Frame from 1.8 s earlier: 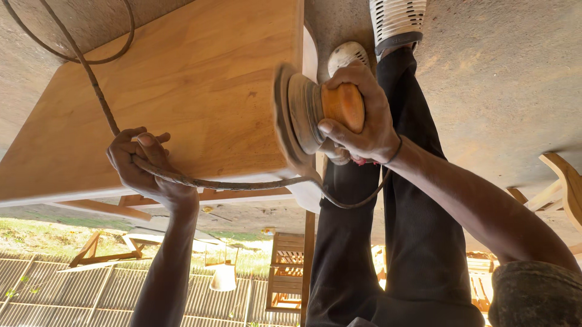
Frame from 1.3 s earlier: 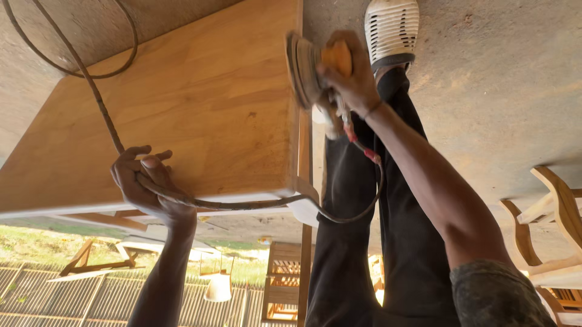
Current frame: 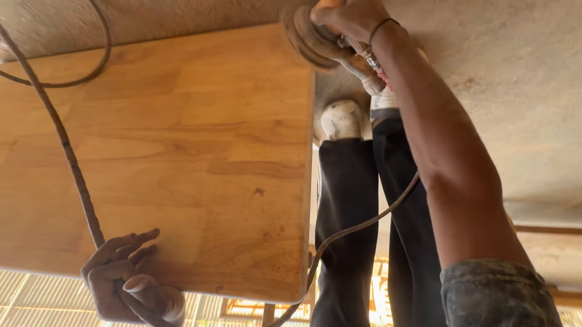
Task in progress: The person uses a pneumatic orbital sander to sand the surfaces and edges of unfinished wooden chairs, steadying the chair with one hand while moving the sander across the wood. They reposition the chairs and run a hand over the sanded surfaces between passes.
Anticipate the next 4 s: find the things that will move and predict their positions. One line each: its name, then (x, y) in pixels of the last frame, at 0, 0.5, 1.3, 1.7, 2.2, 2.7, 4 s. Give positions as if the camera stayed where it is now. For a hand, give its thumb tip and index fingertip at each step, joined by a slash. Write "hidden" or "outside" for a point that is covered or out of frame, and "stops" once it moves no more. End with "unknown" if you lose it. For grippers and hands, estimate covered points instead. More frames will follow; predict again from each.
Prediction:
orange pneumatic orbital sander: (318, 32) (316, 54) (338, 102) (297, 92) (342, 137) (293, 129) (349, 203)
air hose: (100, 243) (131, 299) (154, 314) (152, 303) (153, 304) (155, 294) (168, 298)
left hand: (127, 281)/(138, 268) (133, 277)/(141, 262) (149, 309)/(160, 278) (149, 302)/(165, 266) (153, 304)/(163, 269) (151, 298)/(168, 254) (155, 303)/(167, 247)
right hand: (300, 19)/(313, 2) (296, 39)/(309, 15) (330, 82)/(342, 65) (277, 87)/(291, 46) (341, 130)/(352, 110) (292, 125)/(303, 94) (351, 214)/(364, 179)

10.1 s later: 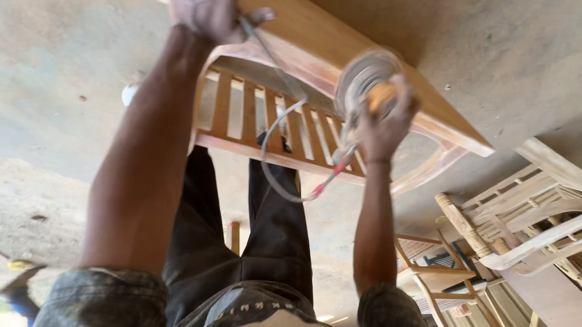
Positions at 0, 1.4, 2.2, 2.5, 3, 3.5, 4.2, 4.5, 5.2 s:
orange pneumatic orbital sander: (371, 91) (244, 55) (192, 6) outside outside outside outside outside outside
air hose: hidden hidden (56, 25) (25, 8) (33, 5) (53, 13) (83, 23) (90, 27) outside
right hand: (368, 93)/(405, 67) (245, 45)/(275, 18) (181, 13)/outside (132, 22)/outside (289, 19)/(304, 15) (291, 41)/(296, 43) (287, 46)/(290, 56) (315, 87)/(320, 93) (317, 94)/(321, 99)

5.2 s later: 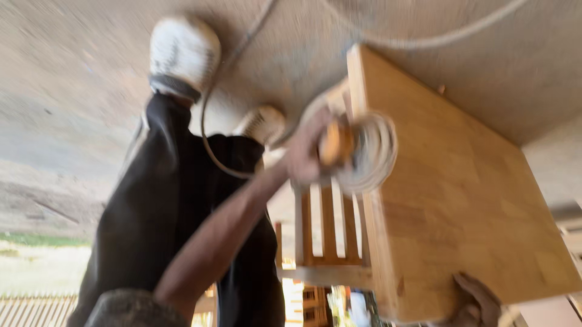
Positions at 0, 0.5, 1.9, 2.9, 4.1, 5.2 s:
orange pneumatic orbital sander: (355, 148) (352, 62) (398, 283) (349, 289) (344, 226) (380, 283)
air hose: (205, 136) (201, 128) (239, 232) (258, 255) (207, 188) (266, 288)
left hand: (352, 165)/(352, 125) (353, 86)/(346, 48) (384, 306)/(403, 260) (357, 305)/(369, 317) (337, 239)/(353, 209) (379, 301)/(413, 295)
right hand: (475, 304)/(465, 281) (480, 300)/(471, 283) (460, 296)/(455, 264) (447, 289)/(468, 271) (446, 295)/(457, 274) (413, 267)/(435, 275)

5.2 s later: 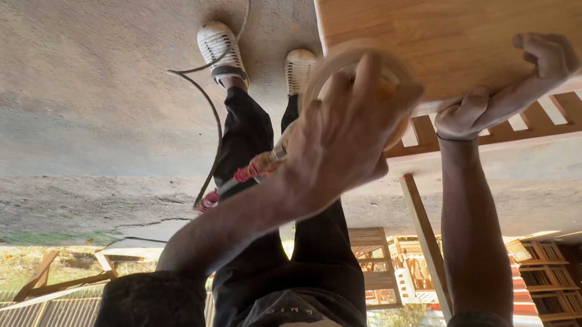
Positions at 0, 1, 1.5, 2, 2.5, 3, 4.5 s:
orange pneumatic orbital sander: (364, 95) (396, 25) (323, 123) (305, 86) (355, 30) (335, 97) outside
air hose: (211, 104) (236, 63) (222, 85) (216, 84) (197, 65) (222, 71) (195, 38)
left hand: (386, 121)/(404, 87) (396, 35)/outside (338, 150)/(321, 105) (311, 107)/(296, 70) (345, 46)/(340, 5) (328, 123)/(323, 69) (333, 26)/outside
right hand: (456, 80)/(496, 72) (482, 84)/(527, 46) (472, 87)/(501, 54) (474, 81)/(500, 48) (479, 83)/(510, 55) (501, 84)/(528, 54) (503, 80)/(534, 52)

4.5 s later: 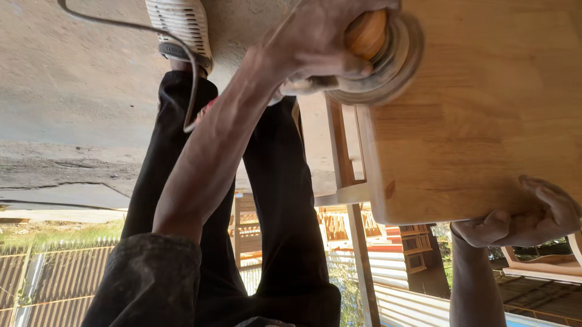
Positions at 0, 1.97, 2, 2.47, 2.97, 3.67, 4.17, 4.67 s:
orange pneumatic orbital sander: (375, 50) outside outside (376, 107) outside (357, 8) (363, 59) (384, 75)
air hose: (182, 44) (88, 23) (97, 29) (92, 32) (159, 55) (133, 8) outside (137, 30)
left hand: (359, 78)/(374, 34) outside outside (354, 130)/(372, 97) outside unknown
right hand: (507, 211)/(532, 191) (524, 242)/(553, 218) (524, 243)/(552, 219) (520, 206)/(556, 187) (536, 226)/(565, 209) (508, 212)/(521, 192) (497, 207)/(523, 184) (487, 206)/(529, 196)

